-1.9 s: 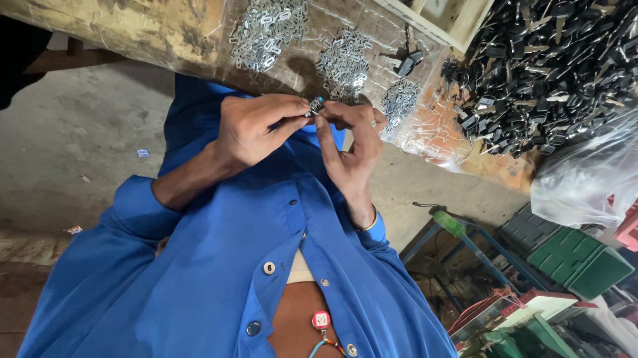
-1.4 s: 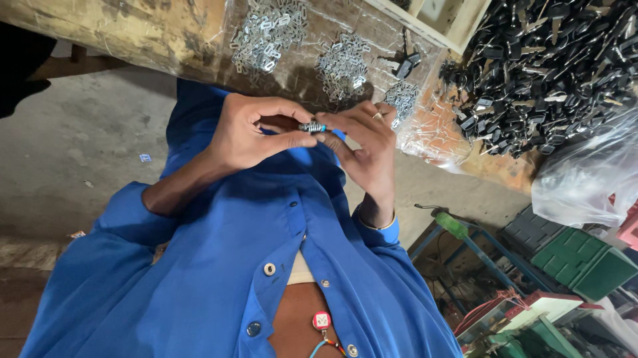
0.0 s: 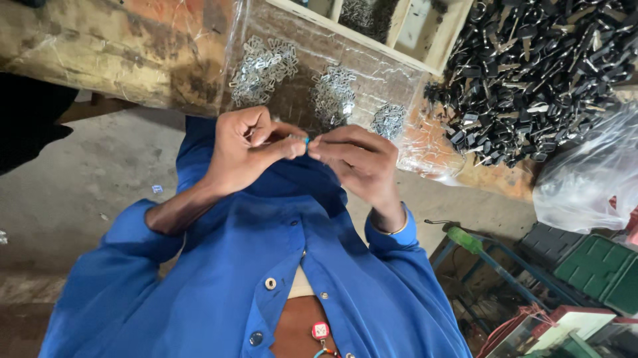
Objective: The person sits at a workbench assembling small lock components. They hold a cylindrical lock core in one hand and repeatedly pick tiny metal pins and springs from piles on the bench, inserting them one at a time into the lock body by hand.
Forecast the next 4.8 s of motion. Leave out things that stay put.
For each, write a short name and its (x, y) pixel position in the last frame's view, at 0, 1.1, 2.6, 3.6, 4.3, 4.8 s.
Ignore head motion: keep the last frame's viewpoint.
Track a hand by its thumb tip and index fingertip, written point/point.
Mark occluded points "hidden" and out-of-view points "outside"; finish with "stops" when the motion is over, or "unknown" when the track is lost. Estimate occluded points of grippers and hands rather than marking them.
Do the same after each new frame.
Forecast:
black-headed keys on a ring: hidden hidden (464, 88) hidden (415, 45) (415, 45)
left hand: (295, 143)/(257, 144) outside outside outside outside outside
right hand: (319, 157)/(315, 151) (471, 121)/(480, 114) (463, 94)/(471, 94) (396, 10)/outside outside outside

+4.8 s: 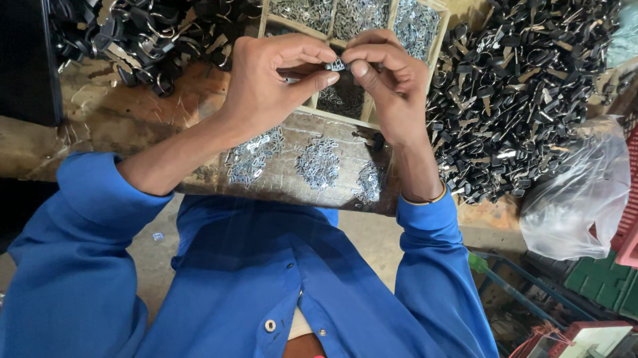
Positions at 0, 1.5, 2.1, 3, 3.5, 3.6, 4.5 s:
metal lock core with blue end: (335, 66) (340, 68) (334, 74) (343, 73) (338, 78) stops
left hand: (334, 76)/(333, 56) (333, 80)/(333, 63) (334, 81)/(332, 66) (336, 84)/(334, 67) (337, 86)/(335, 70) (337, 87)/(335, 71) (338, 91)/(336, 75)
right hand: (352, 70)/(350, 59) (362, 70)/(367, 62) (345, 73)/(342, 64) (362, 78)/(367, 67) (347, 81)/(350, 70) (343, 83)/(349, 73) (351, 83)/(349, 76)

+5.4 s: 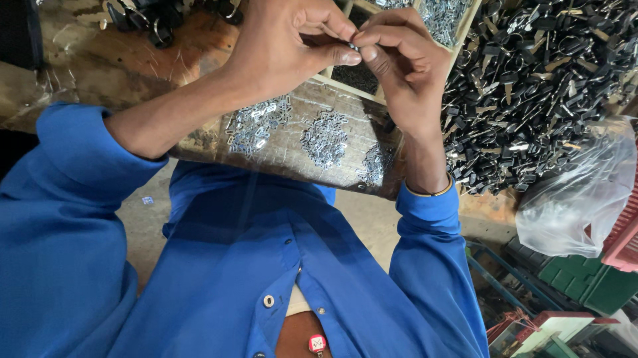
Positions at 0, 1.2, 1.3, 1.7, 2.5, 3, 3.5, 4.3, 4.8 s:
left hand: (353, 56)/(352, 39) (349, 50)/(355, 26) (351, 51)/(354, 27) (351, 51)/(351, 32) (349, 57)/(350, 45) (348, 50)/(347, 33) (350, 50)/(343, 33) (346, 51)/(349, 38) (351, 52)/(350, 37)
right hand: (359, 50)/(358, 39) (373, 43)/(376, 30) (373, 44)/(376, 31) (369, 45)/(372, 30) (371, 44)/(373, 37) (360, 59)/(371, 48) (364, 56)/(369, 44) (376, 44)/(379, 34) (427, 72)/(428, 51)

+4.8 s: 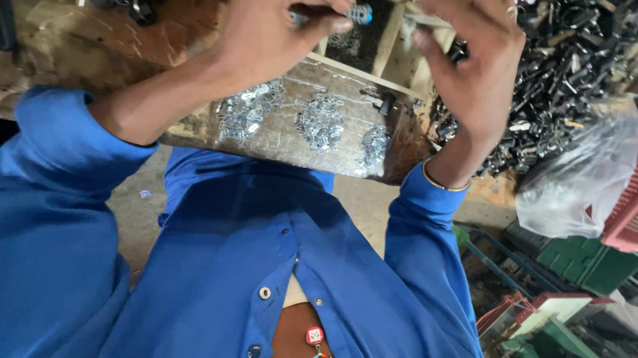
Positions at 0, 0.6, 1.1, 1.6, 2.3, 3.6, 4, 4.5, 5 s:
metal lock core with blue end: (358, 14) (339, 82) (300, 170) (301, 164) (291, 160) (297, 164) (295, 162) (298, 161) (302, 166)
left hand: (344, 26)/(343, 9) (309, 96)/(309, 86) (291, 176)/(292, 162) (293, 173)/(293, 161) (284, 169)/(280, 157) (288, 174)/(286, 164) (289, 172)/(285, 159) (291, 170)/(287, 161) (294, 175)/(292, 166)
right hand: (424, 46)/(425, 22) (371, 141)/(381, 128) (328, 184)/(333, 181) (314, 170)/(320, 156) (306, 176)/(320, 160) (312, 174)/(321, 166) (316, 171)/(322, 168) (304, 168)/(319, 158) (344, 168)/(353, 157)

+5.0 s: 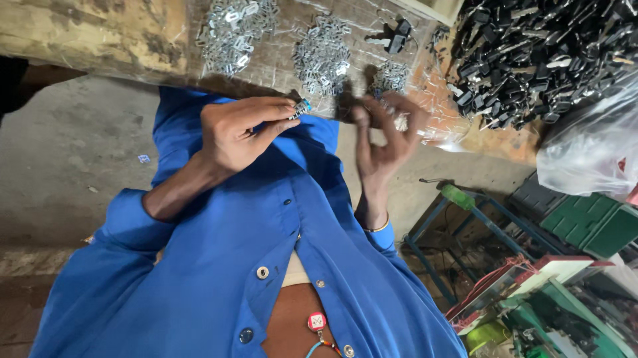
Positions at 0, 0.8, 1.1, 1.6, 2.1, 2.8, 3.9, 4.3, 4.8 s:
metal lock core with blue end: (300, 108) (299, 106) (301, 105) (310, 116) (301, 110) (299, 103) (240, 85) (276, 92) (280, 94)
left hand: (291, 120)/(288, 107) (292, 120)/(287, 103) (294, 119)/(289, 103) (296, 126)/(296, 119) (292, 122)/(290, 107) (292, 116)/(286, 102) (236, 99)/(225, 87) (262, 105)/(258, 91) (266, 110)/(265, 98)
right hand: (348, 112)/(359, 98) (331, 122)/(337, 121) (315, 116)/(326, 112) (311, 130)/(331, 125) (327, 133)/(356, 106) (312, 118)/(315, 112) (277, 105)/(281, 101) (279, 106)/(287, 100) (281, 111)/(294, 101)

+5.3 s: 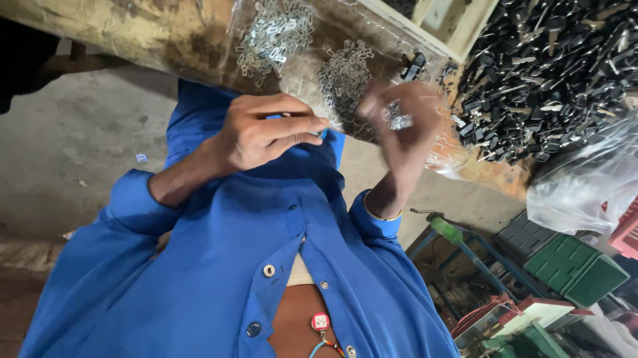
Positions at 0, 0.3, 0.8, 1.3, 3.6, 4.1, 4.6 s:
metal lock core with blue end: (322, 132) (323, 119) (319, 117) hidden hidden hidden hidden
black-headed keys on a ring: (413, 67) (447, 93) (351, 122) hidden hidden hidden hidden
left hand: (315, 139)/(322, 124) (320, 130)/(319, 111) (318, 131)/(321, 114) (320, 173)/(323, 149) outside outside outside
right hand: (361, 105)/(376, 92) (439, 101)/(452, 97) (343, 129)/(357, 112) (499, 76)/(528, 54) outside outside outside

